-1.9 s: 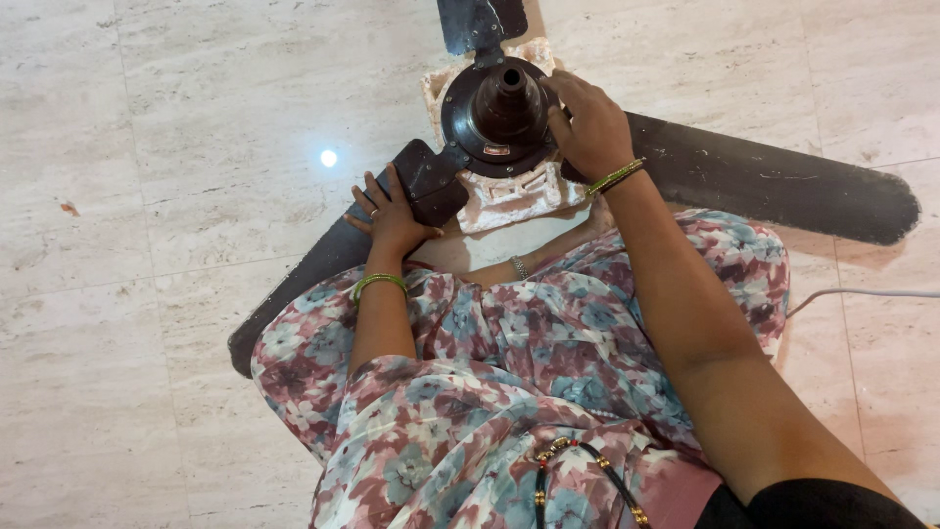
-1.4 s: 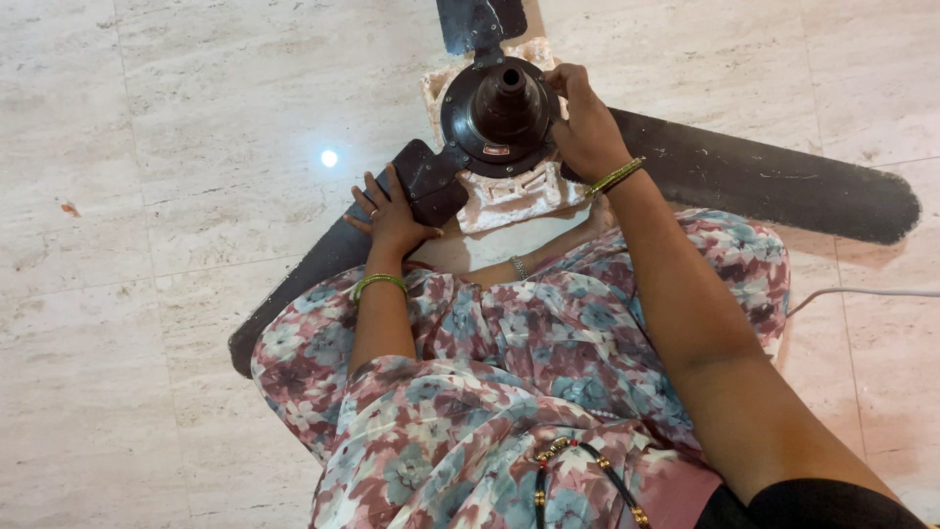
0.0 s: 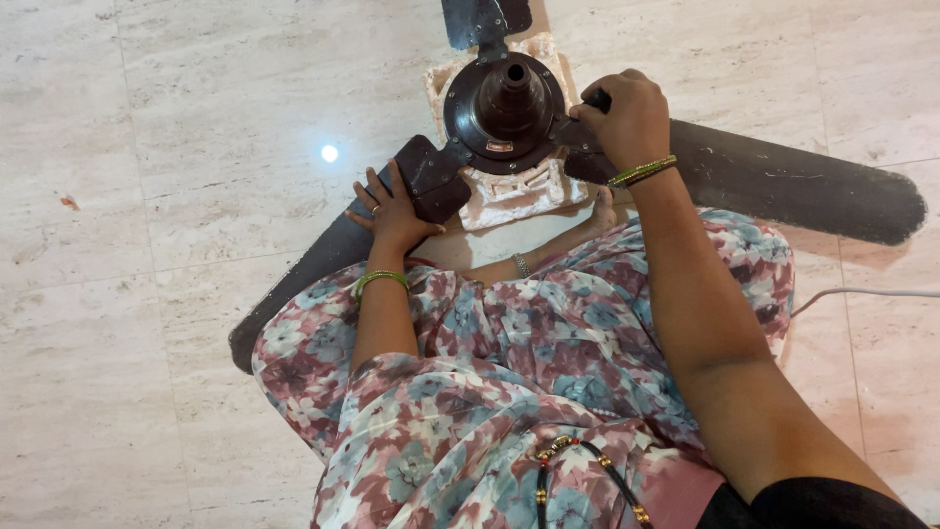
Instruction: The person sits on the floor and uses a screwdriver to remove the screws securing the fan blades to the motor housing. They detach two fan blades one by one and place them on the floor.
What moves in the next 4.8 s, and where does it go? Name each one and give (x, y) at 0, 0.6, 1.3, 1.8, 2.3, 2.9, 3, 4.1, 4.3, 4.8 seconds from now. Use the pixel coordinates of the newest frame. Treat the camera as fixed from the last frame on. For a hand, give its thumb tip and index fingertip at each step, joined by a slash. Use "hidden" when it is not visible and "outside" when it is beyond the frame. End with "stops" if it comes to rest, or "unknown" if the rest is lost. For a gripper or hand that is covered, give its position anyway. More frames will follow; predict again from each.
black-handled screwdriver: (596, 101) (581, 106) (577, 99) (564, 101) (566, 94) (561, 91) (562, 92) stops
right hand: (574, 111)/(590, 98) (567, 117)/(574, 100) (556, 109)/(566, 68) (569, 101)/(551, 73) (564, 96)/(548, 73) (562, 92)/(551, 77) (551, 94)/(551, 82) (560, 102)/(566, 76) (566, 103)/(569, 78) (550, 101)/(557, 72)

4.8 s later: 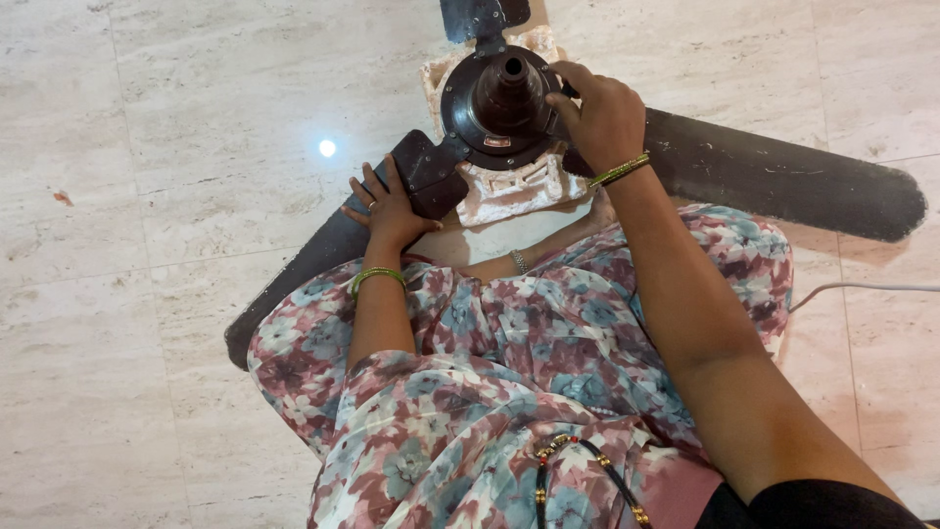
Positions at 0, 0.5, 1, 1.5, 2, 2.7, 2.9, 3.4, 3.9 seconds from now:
black-handled screwdriver: (568, 91) (573, 94) (579, 92) (574, 92) (571, 87) (576, 91) (583, 92) (589, 89) (592, 87)
left hand: (443, 231)/(385, 155) (443, 230)/(385, 154) (444, 231)/(385, 154) (443, 229)/(385, 153) (443, 230)/(384, 154) (444, 229)/(384, 153) (442, 226)/(391, 157) (541, 157)/(544, 129) (546, 149)/(545, 142)
right hand: (549, 97)/(557, 68) (572, 100)/(555, 76) (560, 86)/(572, 55) (575, 86)/(581, 52) (563, 89)/(562, 61) (578, 93)/(564, 65) (578, 95)/(568, 70) (601, 79)/(596, 51) (607, 75)/(603, 46)

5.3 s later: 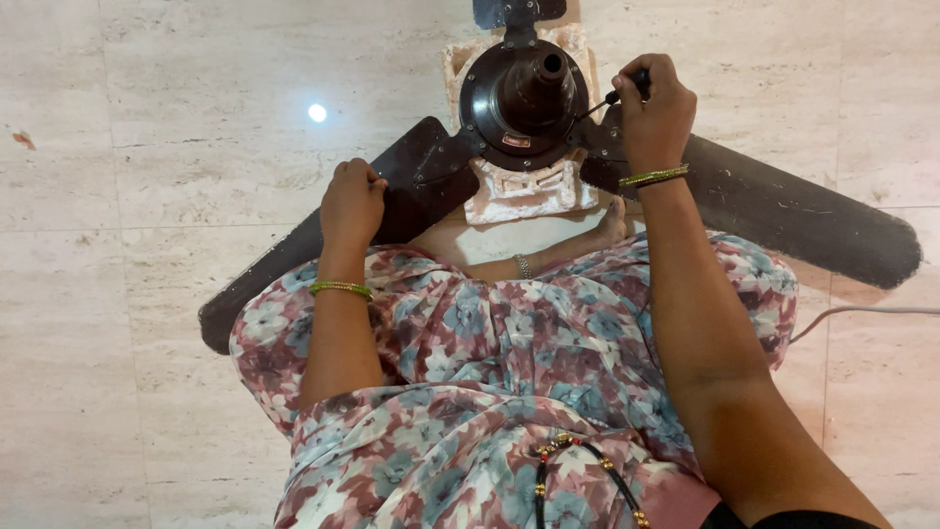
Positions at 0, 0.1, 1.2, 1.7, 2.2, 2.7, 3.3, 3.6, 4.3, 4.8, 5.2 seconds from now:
left hand: (383, 181)/(371, 180) (383, 181)/(371, 182) (399, 191)/(389, 188) stops
right hand: (619, 76)/(632, 73) (619, 75)/(633, 72) (602, 86)/(594, 76) (617, 71)/(627, 72) (619, 87)/(620, 66) (623, 79)/(624, 61) (614, 94)/(608, 79) (604, 77)/(608, 47) (608, 82)/(611, 59) (614, 91)/(604, 66) (625, 69)/(633, 52)

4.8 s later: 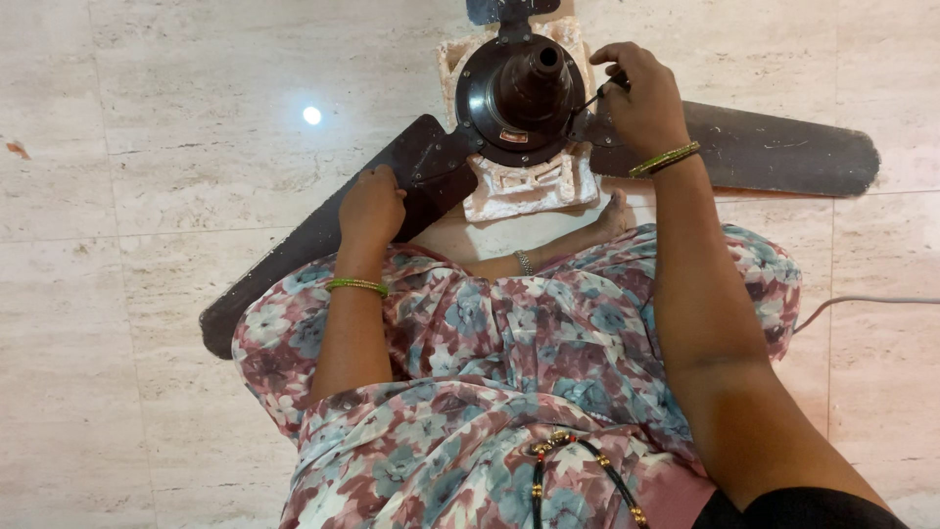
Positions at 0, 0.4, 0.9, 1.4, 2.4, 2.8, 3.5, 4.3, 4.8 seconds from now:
right hand: (609, 84)/(598, 59) (620, 61)/(627, 44) (605, 63)/(629, 45) (616, 76)/(625, 44) (606, 63)/(620, 34) (620, 69)/(618, 36) (615, 72)/(614, 40) (602, 66)/(638, 28) (608, 81)/(636, 37)

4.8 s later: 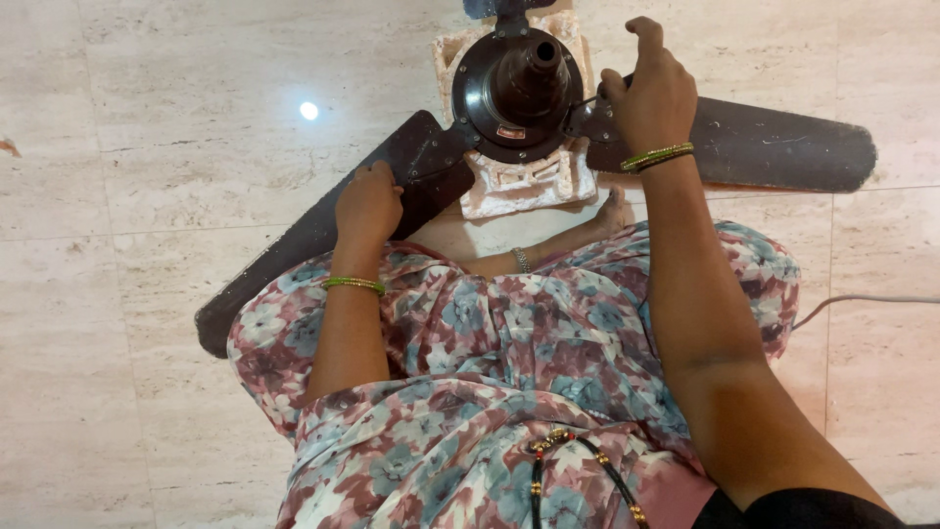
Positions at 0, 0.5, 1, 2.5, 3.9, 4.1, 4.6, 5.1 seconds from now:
black-handled screwdriver: (602, 91) (603, 79) (604, 88) (607, 81) (611, 78) (622, 73) (646, 63) (649, 63)
left hand: (397, 187)/(386, 183) (397, 185)/(386, 183) (396, 186)/(384, 182) (398, 188)/(385, 184) (395, 187)/(383, 184) (394, 180)/(383, 177) (517, 154)/(509, 142) (572, 147)/(570, 124)
right hand: (608, 76)/(636, 31) (613, 73)/(607, 42) (625, 46)/(630, 55) (629, 73)/(614, 57) (637, 68)/(628, 43) (649, 58)/(641, 32) (678, 47)/(684, 17) (679, 44)/(688, 17)

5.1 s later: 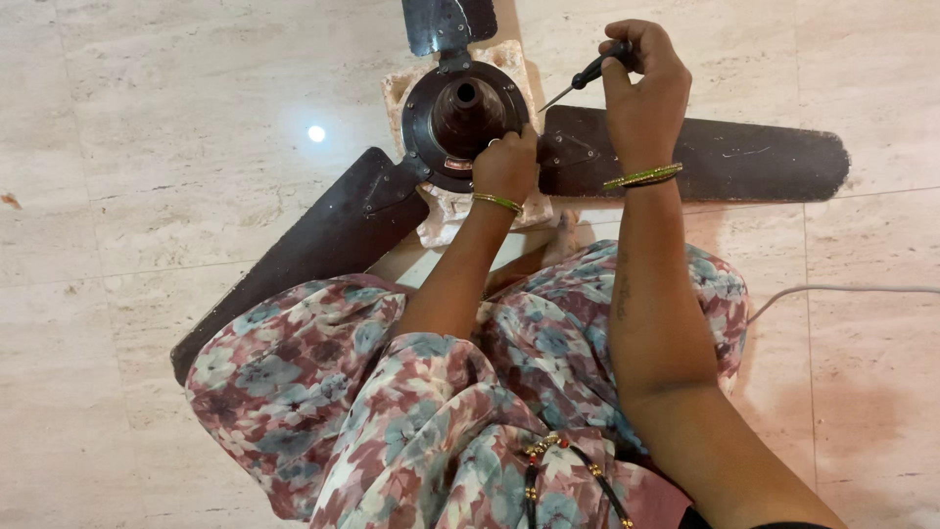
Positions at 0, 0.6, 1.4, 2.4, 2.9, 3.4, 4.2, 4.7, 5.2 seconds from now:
black-handled screwdriver: (583, 78) (586, 77) (587, 79) (592, 81) (616, 108) (599, 108) hidden hidden hidden
dark brown fan blade: (693, 159) (693, 159) (693, 159) (693, 159) (693, 159) (691, 162) (729, 171) (679, 142) (680, 142)
left hand: (531, 160)/(526, 137) (531, 142)/(530, 134) (530, 134)/(528, 137) (533, 139)/(529, 142) (465, 240)/(473, 254) (419, 245)/(422, 264) (424, 240)/(423, 257) (426, 241)/(424, 256) (438, 247)/(438, 247)
right hand: (611, 57)/(614, 29) (610, 58)/(614, 31) (611, 59)/(616, 33) (615, 63)/(621, 36) (643, 44)/(632, 30) (589, 124)/(592, 110) (678, 110)/(695, 121) (710, 109)/(721, 130) (711, 82)/(710, 76)

